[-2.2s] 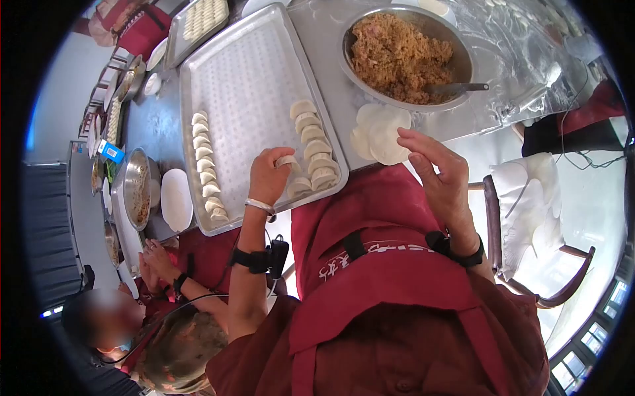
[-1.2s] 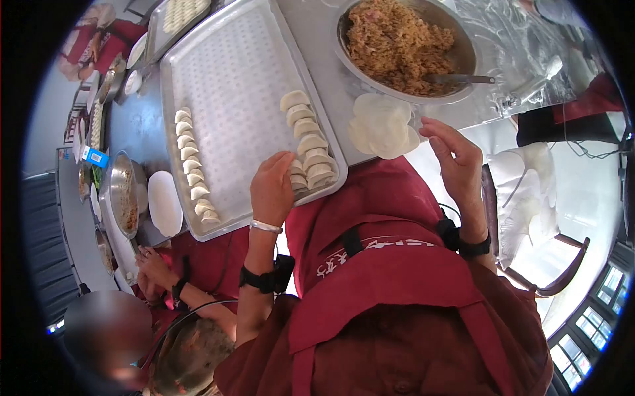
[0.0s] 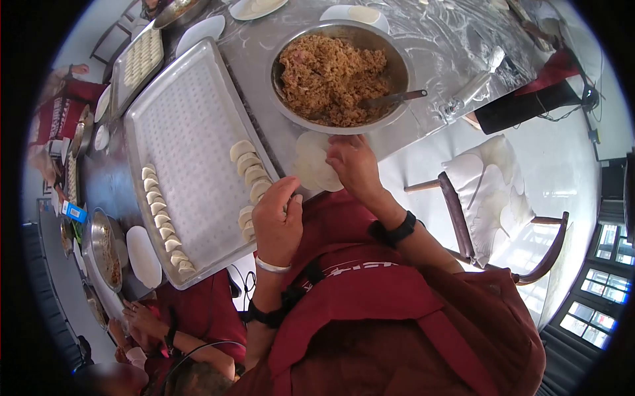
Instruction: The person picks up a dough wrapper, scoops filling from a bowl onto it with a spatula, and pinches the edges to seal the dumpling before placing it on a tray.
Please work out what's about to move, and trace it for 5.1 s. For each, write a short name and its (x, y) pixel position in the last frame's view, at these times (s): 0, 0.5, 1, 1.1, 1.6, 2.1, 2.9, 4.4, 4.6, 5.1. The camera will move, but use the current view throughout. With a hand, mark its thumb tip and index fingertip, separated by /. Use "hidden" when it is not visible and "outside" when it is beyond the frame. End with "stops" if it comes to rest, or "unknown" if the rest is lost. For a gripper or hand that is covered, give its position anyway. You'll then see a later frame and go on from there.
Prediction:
dough wrapper (dumpling): (319, 161) (317, 160) (316, 163) (320, 164) (348, 178) (329, 176) (329, 177) (306, 159) (305, 137) (288, 137)
flat metal spatula: (395, 98) (395, 98) (395, 98) (395, 98) (395, 98) (395, 98) (384, 93) (390, 85) (384, 93) (322, 147)
left hand: (296, 198)/(296, 182) (296, 196)/(297, 182) (295, 200)/(297, 187) (297, 201)/(300, 190) (298, 190)/(325, 192) (301, 166)/(326, 151) (328, 182)/(330, 158) (294, 161)/(306, 139) (276, 131)/(303, 116) (250, 130)/(290, 114)
right hand: (330, 161)/(332, 150) (327, 159)/(326, 151) (327, 167)/(324, 151) (330, 168)/(325, 158) (352, 177)/(348, 169) (426, 120)/(429, 109) (400, 77)/(398, 74) (412, 80)/(407, 79) (414, 88)/(404, 85) (351, 172)/(341, 163)

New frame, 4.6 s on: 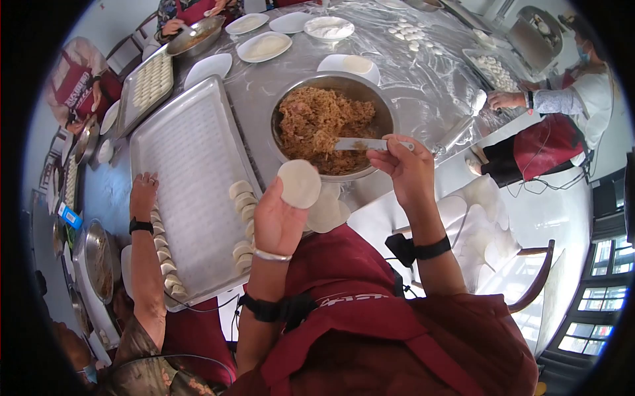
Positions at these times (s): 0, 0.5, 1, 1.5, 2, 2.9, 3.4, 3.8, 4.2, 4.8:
dough wrapper (dumpling): (299, 184) (286, 182) (292, 194) (297, 201) (308, 198) (317, 183) (313, 188) (308, 189) (309, 191) (304, 196)
flat metal spatula: (369, 145) (311, 193) (327, 190) (326, 188) (350, 163) (353, 174) (354, 172) (353, 174) (347, 181) (369, 166)
left hand: (274, 176)/(298, 164) (252, 173)/(287, 161) (255, 187)/(289, 172) (260, 193)/(293, 175) (274, 185)/(306, 173) (286, 167)/(313, 158) (282, 174)/(309, 164) (274, 177)/(304, 164) (274, 180)/(306, 168) (271, 185)/(302, 175)
right hand: (394, 141)/(387, 137) (337, 215)/(328, 207) (365, 175)/(353, 175) (366, 178)/(355, 176) (393, 169)/(384, 160) (387, 167)/(379, 165) (389, 164)/(378, 161) (388, 167)/(378, 163) (379, 169)/(368, 168) (398, 159)/(389, 157)

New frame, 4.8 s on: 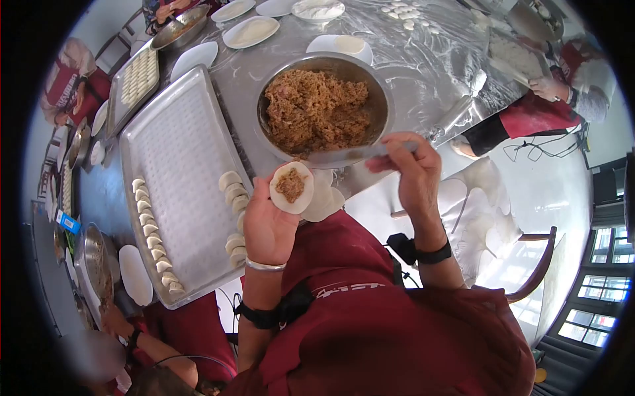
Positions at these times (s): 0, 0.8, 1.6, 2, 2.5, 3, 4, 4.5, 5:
dough wrapper (dumpling): (292, 187) (282, 194) (266, 205) (254, 195) (257, 195) (260, 200) (262, 209) (263, 212) (264, 216)
left hand: (256, 177)/(289, 164) (237, 186)/(274, 169) (283, 215)/(269, 177) (250, 206)/(244, 176) (252, 206)/(245, 178) (260, 210)/(254, 181) (263, 214)/(259, 185) (265, 214)/(264, 188) (266, 217)/(270, 187)
right hand: (392, 143)/(382, 141) (310, 207)/(293, 181) (274, 199)/(271, 175) (274, 197)/(277, 166) (272, 199)/(270, 179) (276, 202)/(272, 189) (275, 211)/(273, 197) (277, 212)/(273, 199) (275, 221)/(272, 208)

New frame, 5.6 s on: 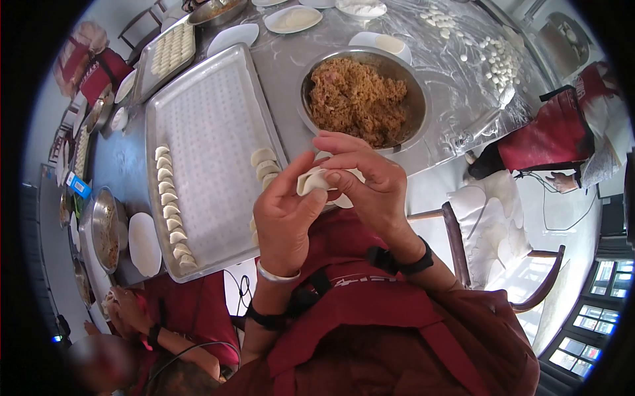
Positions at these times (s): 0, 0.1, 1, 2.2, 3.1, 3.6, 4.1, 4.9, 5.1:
dough wrapper (dumpling): (315, 182) (306, 178) (310, 182) (314, 191) (311, 188) (308, 186) (305, 186) (302, 190) (301, 191)
left hand: (317, 185)/(314, 155) (310, 184)/(313, 162) (310, 185)/(302, 155) (311, 191)/(299, 159) (316, 202)/(315, 173) (282, 194)/(297, 168) (282, 187)/(298, 159) (290, 195)/(296, 155) (288, 196)/(295, 158)
right hand: (325, 181)/(324, 163) (320, 179)/(319, 164) (317, 190)/(316, 171) (312, 187)/(312, 175) (304, 214)/(301, 196) (303, 190)/(294, 174) (298, 187)/(289, 159) (306, 182)/(304, 168) (305, 185)/(304, 172)

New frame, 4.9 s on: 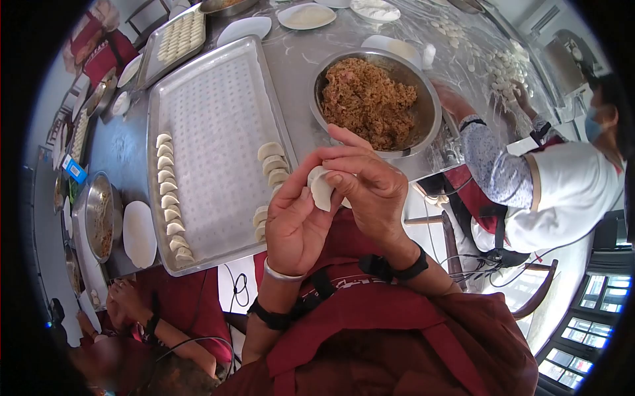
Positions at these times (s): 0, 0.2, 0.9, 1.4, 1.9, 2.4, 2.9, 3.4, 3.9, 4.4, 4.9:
dough wrapper (dumpling): (320, 187) (319, 188) (320, 195) (303, 222) (302, 231) (300, 196) (310, 202) (317, 215) (322, 220) (302, 206) (294, 214)
left hand: (308, 192)/(315, 152) (305, 192)/(313, 154) (284, 190)/(314, 161) (250, 200)/(305, 182) (259, 196)/(302, 182) (262, 201)/(302, 181) (269, 201)/(310, 182) (266, 199)/(315, 190) (270, 200)/(318, 190) (273, 200)/(306, 176) (270, 195)/(299, 173)
right hand: (324, 180)/(325, 165) (324, 182)/(324, 169) (321, 188)/(318, 175) (302, 218)/(295, 206) (299, 233)/(293, 219) (302, 198)/(299, 189) (301, 204)/(298, 194) (304, 210)/(300, 200) (305, 215)/(297, 205) (307, 209)/(298, 192) (296, 213)/(286, 188)

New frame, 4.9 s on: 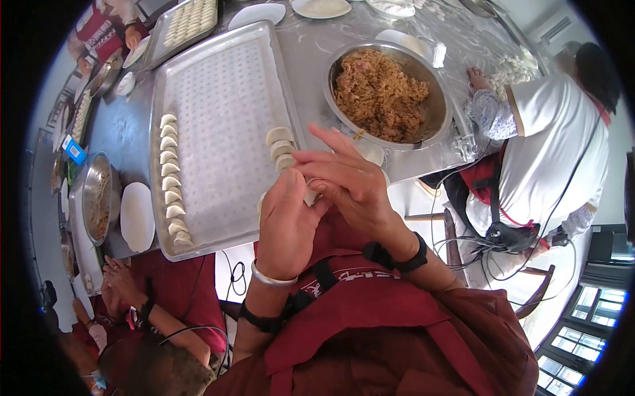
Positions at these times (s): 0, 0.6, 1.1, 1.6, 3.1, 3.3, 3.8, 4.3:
dough wrapper (dumpling): (311, 194) (319, 169) (294, 133) (266, 118) (284, 120) stops
left hand: (289, 172)/(319, 152) (289, 155)/(323, 140) (295, 133)/(303, 115) (267, 118)/(272, 108) (333, 144)/(335, 135) (336, 140)/(338, 132) (344, 143)/(346, 136) (347, 162)/(348, 152)
right hand: (312, 194)/(304, 167) (315, 177)/(320, 137) (381, 169)/(382, 141) (396, 184)/(392, 164) (375, 177)/(379, 159) (377, 181)/(378, 163) (372, 173)/(381, 156) (370, 166)/(374, 150)

